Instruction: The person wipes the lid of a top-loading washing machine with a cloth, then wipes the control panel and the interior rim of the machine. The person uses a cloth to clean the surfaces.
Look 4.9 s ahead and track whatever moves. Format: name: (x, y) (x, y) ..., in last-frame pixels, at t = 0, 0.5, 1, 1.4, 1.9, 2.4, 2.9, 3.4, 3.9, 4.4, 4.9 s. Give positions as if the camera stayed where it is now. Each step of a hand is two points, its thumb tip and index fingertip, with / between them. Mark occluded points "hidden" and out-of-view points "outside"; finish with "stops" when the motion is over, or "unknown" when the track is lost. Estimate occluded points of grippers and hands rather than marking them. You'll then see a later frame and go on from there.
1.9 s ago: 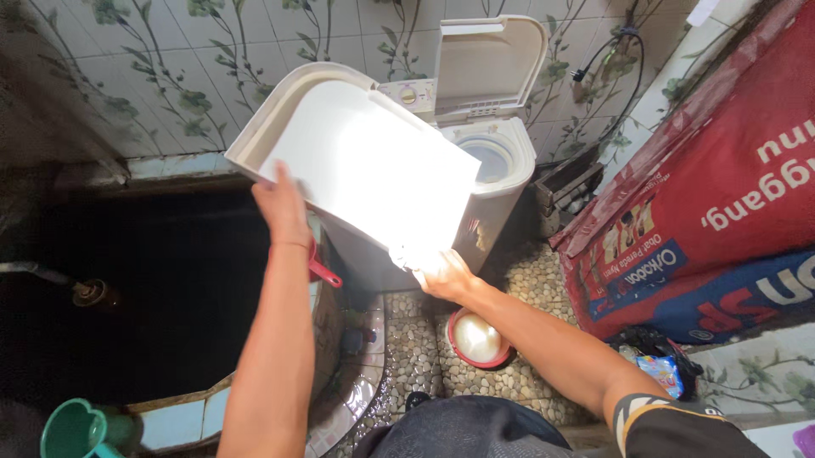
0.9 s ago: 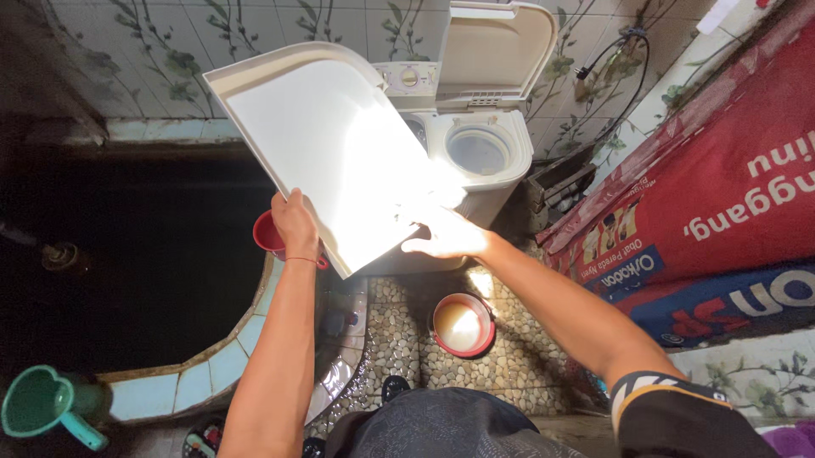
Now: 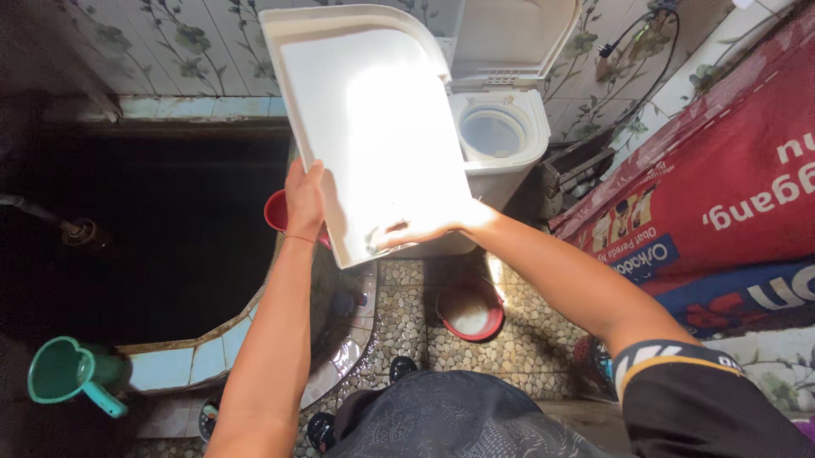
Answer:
white plastic washing machine lid: (372, 130) (337, 134) (338, 134) (405, 195) (365, 172) (411, 211) (412, 212) (417, 220) (386, 185) (362, 168) (379, 185)
light checkered cloth: (388, 235) (432, 188) (432, 188) (408, 107) (419, 155) (403, 115) (362, 95) (371, 95) (443, 135) (450, 149) (450, 140)
left hand: (316, 161)/(319, 157) (292, 166)/(293, 165) (313, 176)/(310, 168) (355, 212)/(349, 204) (339, 204)/(334, 197) (360, 236)/(361, 226) (357, 237)/(359, 226) (349, 238)/(354, 218) (339, 222)/(336, 205) (312, 219)/(311, 198) (323, 234)/(327, 210)
right hand: (397, 212)/(377, 197) (442, 196)/(427, 190) (420, 192)/(420, 187) (406, 104)/(411, 102) (405, 162)/(409, 149) (391, 126)/(394, 110) (354, 125)/(351, 95) (370, 110)/(368, 88) (430, 119)/(438, 115) (438, 119)/(429, 124) (456, 81)/(422, 111)

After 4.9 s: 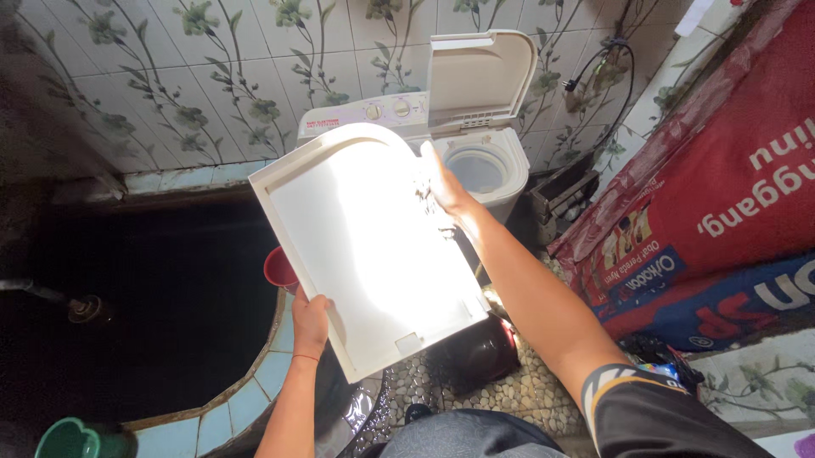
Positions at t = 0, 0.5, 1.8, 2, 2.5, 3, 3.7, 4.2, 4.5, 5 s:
white plastic washing machine lid: (372, 244) (374, 231) (307, 207) (311, 211) (322, 203) (293, 190) (351, 222) (405, 255) (387, 236) (351, 215)
light checkered cloth: (430, 197) (455, 201) (430, 221) (431, 219) (418, 208) (380, 232) (350, 245) (386, 155) (355, 210) (408, 316)
left hand: (323, 298)/(325, 274) (326, 276)/(327, 256) (284, 267)/(280, 244) (292, 272)/(287, 251) (341, 220)/(309, 212) (317, 193)/(308, 187) (300, 240)/(325, 217) (358, 281)/(359, 248) (324, 248)/(351, 233) (290, 227)/(324, 210)
right hand: (428, 147)/(401, 174) (481, 144)/(427, 168) (424, 212)/(415, 211) (425, 209)/(416, 211) (409, 224)/(409, 205) (389, 256)/(372, 232) (355, 281)/(357, 274) (361, 186)/(358, 176) (360, 257)/(351, 243) (396, 306)/(397, 294)

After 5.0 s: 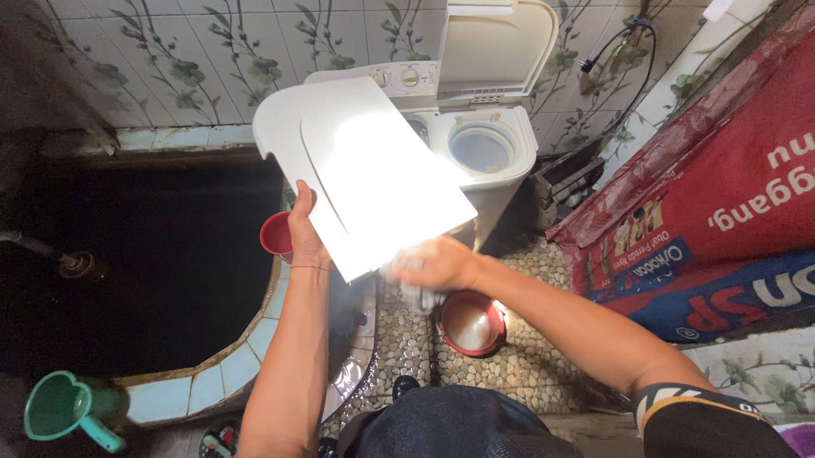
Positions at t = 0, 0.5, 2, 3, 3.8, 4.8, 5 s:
white plastic washing machine lid: (363, 176) (375, 176) (430, 239) (426, 234) (344, 167) (348, 169) (375, 191)
light checkered cloth: (414, 280) (372, 216) (372, 165) (436, 140) (392, 238) (454, 173) (444, 177)
left hand: (301, 182)/(335, 169) (329, 205)/(352, 189) (383, 245)/(388, 232) (385, 249)/(388, 229) (322, 185)/(337, 174) (330, 213)/(340, 203) (350, 233)/(354, 218)
right hand: (403, 269)/(404, 258) (390, 255)/(382, 241) (355, 186)/(356, 177) (420, 147)/(415, 140) (402, 255)/(387, 235) (457, 158)/(451, 153) (441, 151)/(435, 146)

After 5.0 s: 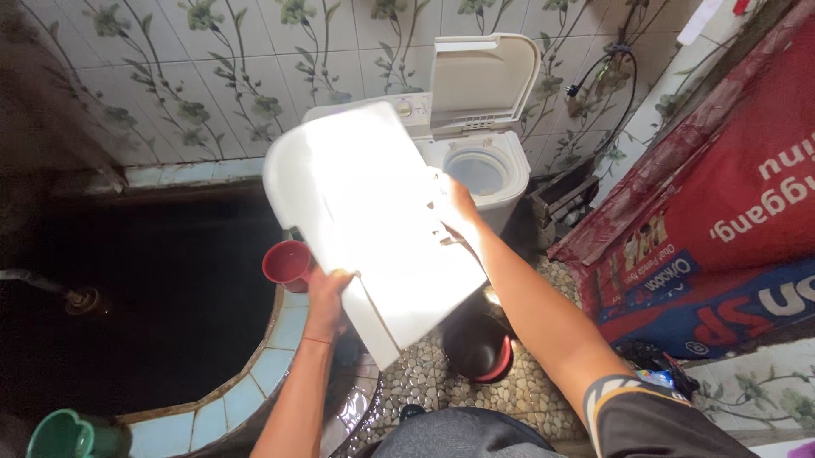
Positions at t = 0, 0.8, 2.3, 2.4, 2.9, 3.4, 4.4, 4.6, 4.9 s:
white plastic washing machine lid: (372, 229) (397, 292) (186, 438) (138, 453) outside (156, 456) (167, 434) (145, 430) (165, 439)
light checkered cloth: (439, 210) (352, 205) (192, 354) (199, 385) (176, 378) (309, 378) (313, 374) (284, 428) (314, 400)
left hand: (349, 272)/(352, 256) (366, 311)/(371, 290) outside/(167, 440) outside/(143, 456) outside outside outside outside/(190, 445) outside/(223, 443)
right hand: (435, 185)/(428, 181) (337, 250)/(320, 231) (196, 378)/(177, 343) (206, 405)/(182, 370) (183, 396)/(170, 372) (308, 381)/(321, 364) (302, 386)/(310, 388) (275, 440)/(291, 423) (298, 411)/(311, 405)

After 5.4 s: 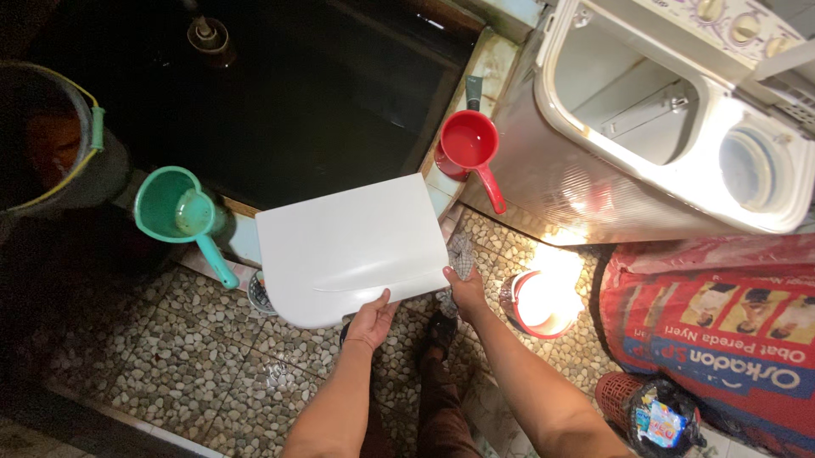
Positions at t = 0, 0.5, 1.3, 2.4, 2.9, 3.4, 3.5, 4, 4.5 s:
white plastic washing machine lid: (353, 251) (355, 240) (399, 267) stops
light checkered cloth: (460, 258) (474, 262) (531, 276) (790, 296) outside (771, 243) (785, 252) outside outside
left hand: (387, 290)/(391, 288) (389, 282)/(395, 286) (493, 269)/(502, 295) (808, 256)/(810, 242) (808, 231)/(807, 227) (760, 130)/(752, 135) (731, 106)/(722, 111) outside/(800, 82) outside
right hand: (446, 268)/(451, 258) (465, 263)/(469, 258) (539, 299)/(533, 277) outside outside outside outside outside outside

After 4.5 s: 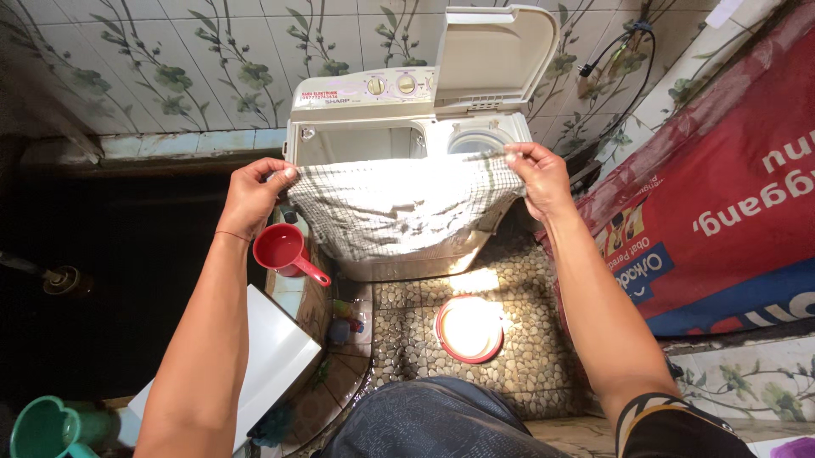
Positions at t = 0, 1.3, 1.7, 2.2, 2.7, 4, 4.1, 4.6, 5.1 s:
light checkered cloth: (405, 204) (396, 225) (395, 218) (390, 203) (386, 204) (383, 217) (383, 211) (418, 229) (370, 218)
left hand: (294, 169)/(295, 171) (390, 194)/(389, 181) (397, 177)/(390, 180) (390, 151)/(384, 154) (325, 153)/(322, 152) (330, 150)/(327, 147) (331, 148)/(330, 147) (351, 216)/(357, 174) (367, 168)/(376, 159)
right hand: (510, 157)/(509, 148) (402, 200)/(397, 191) (397, 202)/(403, 181) (404, 209)/(405, 201) (433, 188)/(433, 186) (419, 213)/(410, 208) (425, 213)/(416, 208) (446, 213)/(438, 210) (375, 243)/(377, 237)

